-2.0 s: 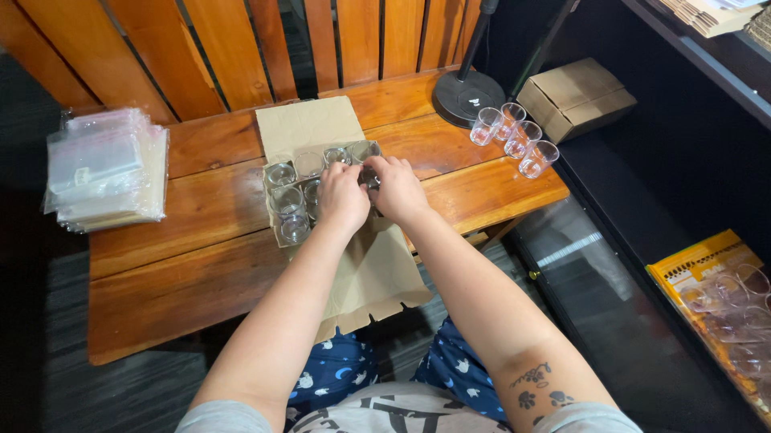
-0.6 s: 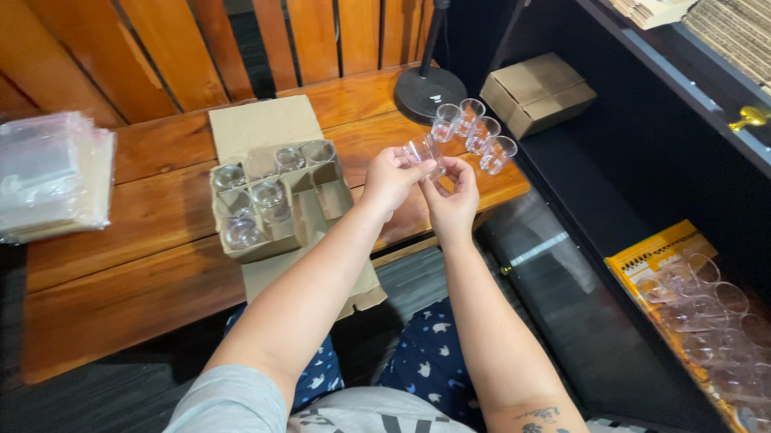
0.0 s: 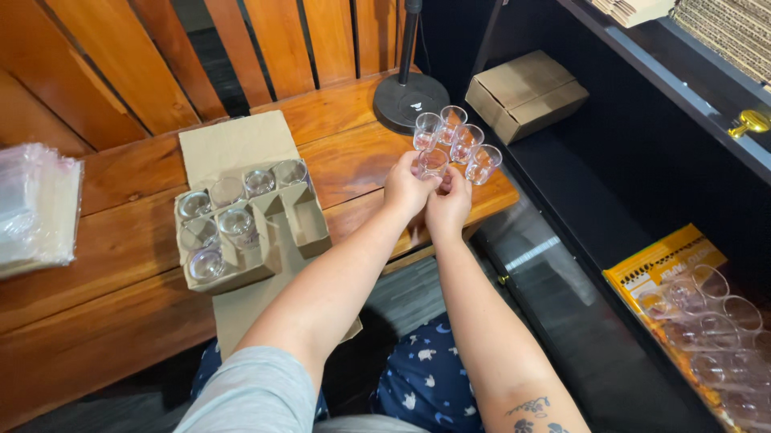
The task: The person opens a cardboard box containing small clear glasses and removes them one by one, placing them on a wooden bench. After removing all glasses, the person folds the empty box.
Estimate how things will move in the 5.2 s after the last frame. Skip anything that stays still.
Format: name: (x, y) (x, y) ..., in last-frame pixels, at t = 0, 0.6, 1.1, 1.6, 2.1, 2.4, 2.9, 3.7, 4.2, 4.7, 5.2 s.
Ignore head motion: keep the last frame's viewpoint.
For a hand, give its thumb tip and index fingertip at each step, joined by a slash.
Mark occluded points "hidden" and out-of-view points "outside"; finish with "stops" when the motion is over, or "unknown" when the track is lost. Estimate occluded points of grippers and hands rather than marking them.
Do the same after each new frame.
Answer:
small clear glass: (432, 164) (439, 151) stops
small clear glass: (237, 224) (237, 224) (237, 224) (237, 224) (237, 224) (237, 223) (236, 222) (233, 219) (254, 197) (351, 163) (433, 171)
left hand: (440, 181)/(423, 155) (447, 168)/(426, 150) (450, 169)/(427, 156) (442, 175)/(427, 168) (368, 184)/(362, 179) (281, 195)/(273, 189) (229, 239)/(219, 214) (223, 237)/(216, 210) (231, 203)/(228, 198) (335, 161)/(336, 165) (445, 185)/(427, 161)
right hand: (434, 178)/(446, 167) (442, 168)/(456, 156) (437, 170)/(458, 158) (439, 170)/(445, 165) (356, 175)/(362, 167) (265, 193)/(265, 185) (242, 232)/(228, 207) (231, 241)/(224, 209) (230, 224)/(237, 181) (330, 183)/(361, 162) (429, 188)/(448, 175)

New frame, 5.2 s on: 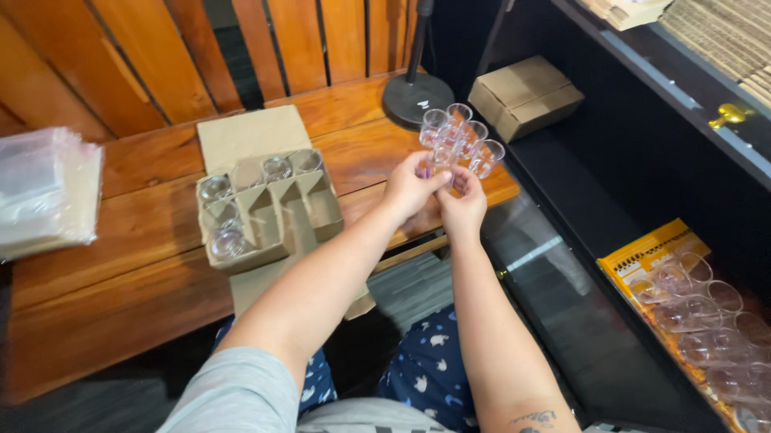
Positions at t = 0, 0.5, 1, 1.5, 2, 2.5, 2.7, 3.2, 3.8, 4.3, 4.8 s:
small clear glass: (438, 165) (453, 167) (460, 164) stops
small clear glass: (227, 245) (227, 245) (227, 245) (227, 245) (227, 245) (227, 245) (227, 245) (227, 244) (223, 244) (222, 235) (266, 182)
left hand: (451, 176)/(433, 154) (465, 179)/(449, 155) (470, 176)/(448, 161) (469, 180)/(448, 169) (418, 188)/(405, 172) (216, 201)/(209, 189) (209, 237)/(204, 226) (214, 257)/(209, 238) (216, 261)/(209, 242) (219, 246)/(208, 227) (263, 189)/(236, 177)
right hand: (435, 179)/(453, 167) (457, 178)/(473, 168) (461, 178)/(478, 169) (463, 179)/(479, 170) (467, 190)/(474, 187) (357, 192)/(358, 186) (284, 211)/(281, 201) (242, 249)/(221, 231) (231, 260)/(211, 234) (222, 251)/(208, 219) (263, 201)/(275, 164)

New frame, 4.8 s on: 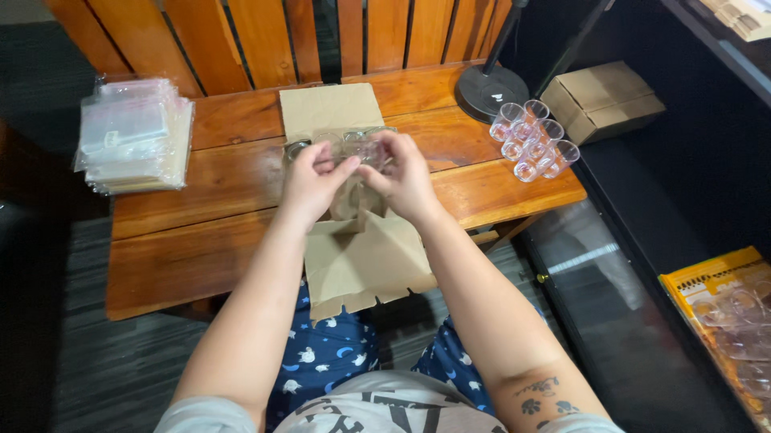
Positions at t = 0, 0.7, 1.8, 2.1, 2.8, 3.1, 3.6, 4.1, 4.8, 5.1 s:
small clear glass: (360, 153) (457, 138) (482, 128) (485, 125) stops
small clear glass: (386, 139) (386, 139) (386, 139) (386, 139) (386, 139) (386, 139) (388, 138) (389, 138) (397, 115) (431, 116)
left hand: (359, 159)/(330, 145) (463, 156)/(447, 124) (487, 143)/(477, 116) (488, 138)/(483, 114) (465, 143)/(452, 124) (388, 132)/(380, 118) (379, 144)/(376, 132) (385, 150)/(381, 134) (398, 131)/(392, 100) (427, 134)/(425, 97)
right hand: (357, 170)/(373, 137) (456, 160)/(482, 140) (470, 155)/(496, 134) (470, 155)/(496, 133) (476, 157)/(481, 150) (436, 149)/(442, 138) (402, 144)/(398, 130) (396, 158)/(395, 133) (394, 136)/(409, 102) (426, 133)/(443, 100)

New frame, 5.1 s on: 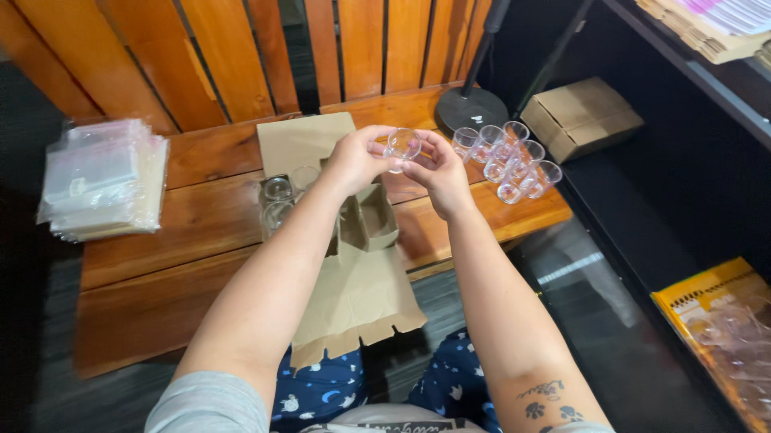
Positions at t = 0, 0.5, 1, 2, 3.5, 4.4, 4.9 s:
small clear glass: (401, 148) (458, 166) (469, 173) (478, 165) stops
left hand: (399, 165)/(395, 128) (461, 186)/(446, 165) (474, 186)/(461, 164) (477, 185)/(460, 169) (329, 179)/(325, 163) (319, 169)/(324, 165) (317, 171)/(324, 167)
right hand: (397, 165)/(413, 130) (452, 180)/(472, 165) (458, 198)/(486, 171) (464, 187)/(490, 177) (339, 177)/(338, 164) (334, 175)/(331, 161) (331, 181)/(326, 160)

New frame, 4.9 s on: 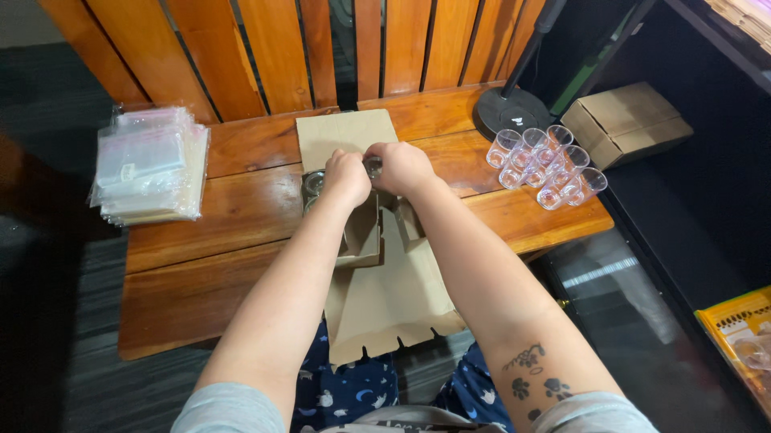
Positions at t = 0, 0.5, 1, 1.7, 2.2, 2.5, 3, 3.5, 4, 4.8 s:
small clear glass: (372, 167) (395, 145) (492, 171) (524, 197) (524, 190) stops
left hand: (360, 169)/(365, 165) (396, 150)/(371, 139) (500, 186)/(480, 167) (529, 215)/(518, 190) (529, 206)/(514, 188) (528, 205)/(514, 186) (528, 217)/(505, 195) (411, 216)/(398, 198) (319, 242)/(298, 213) (315, 233)/(304, 207)
right hand: (372, 180)/(367, 158) (397, 159)/(406, 127) (493, 191)/(524, 179) (528, 212)/(546, 201) (529, 204)/(547, 196) (530, 206)/(549, 197) (528, 209)/(543, 207) (499, 214)/(506, 213) (354, 227)/(352, 197) (330, 234)/(333, 203)

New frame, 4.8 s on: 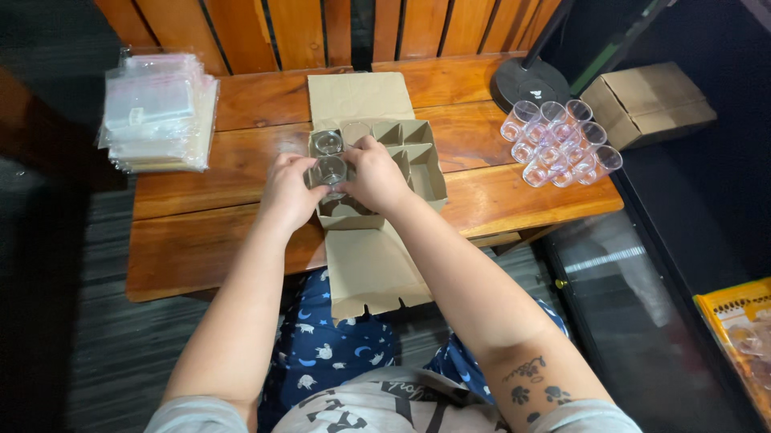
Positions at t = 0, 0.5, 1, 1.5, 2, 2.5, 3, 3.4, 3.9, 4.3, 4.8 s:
small clear glass: (331, 173) (372, 151) (513, 175) (604, 195) (613, 193) (611, 186) stops
small clear glass: (357, 133) (357, 133) (357, 133) (357, 133) (357, 133) (357, 133) (357, 133) (357, 133) (358, 133) (360, 135) (363, 116)
left hand: (326, 192)/(316, 165) (373, 173)/(358, 133) (514, 195)/(512, 161) (606, 209)/(597, 194) (620, 204)/(606, 190) (618, 228)/(600, 205) (501, 186)/(501, 172) (356, 133)/(345, 118) (354, 142)/(345, 123) (351, 150)/(349, 129) (366, 133)/(355, 102)
right hand: (341, 193)/(345, 162) (375, 174)/(385, 141) (503, 194)/(533, 166) (596, 202)/(633, 190) (606, 199)/(642, 190) (607, 209)/(646, 201) (589, 183)/(602, 176) (454, 153)/(455, 142) (377, 142)/(373, 121) (370, 147)/(366, 121) (368, 136)/(370, 104)

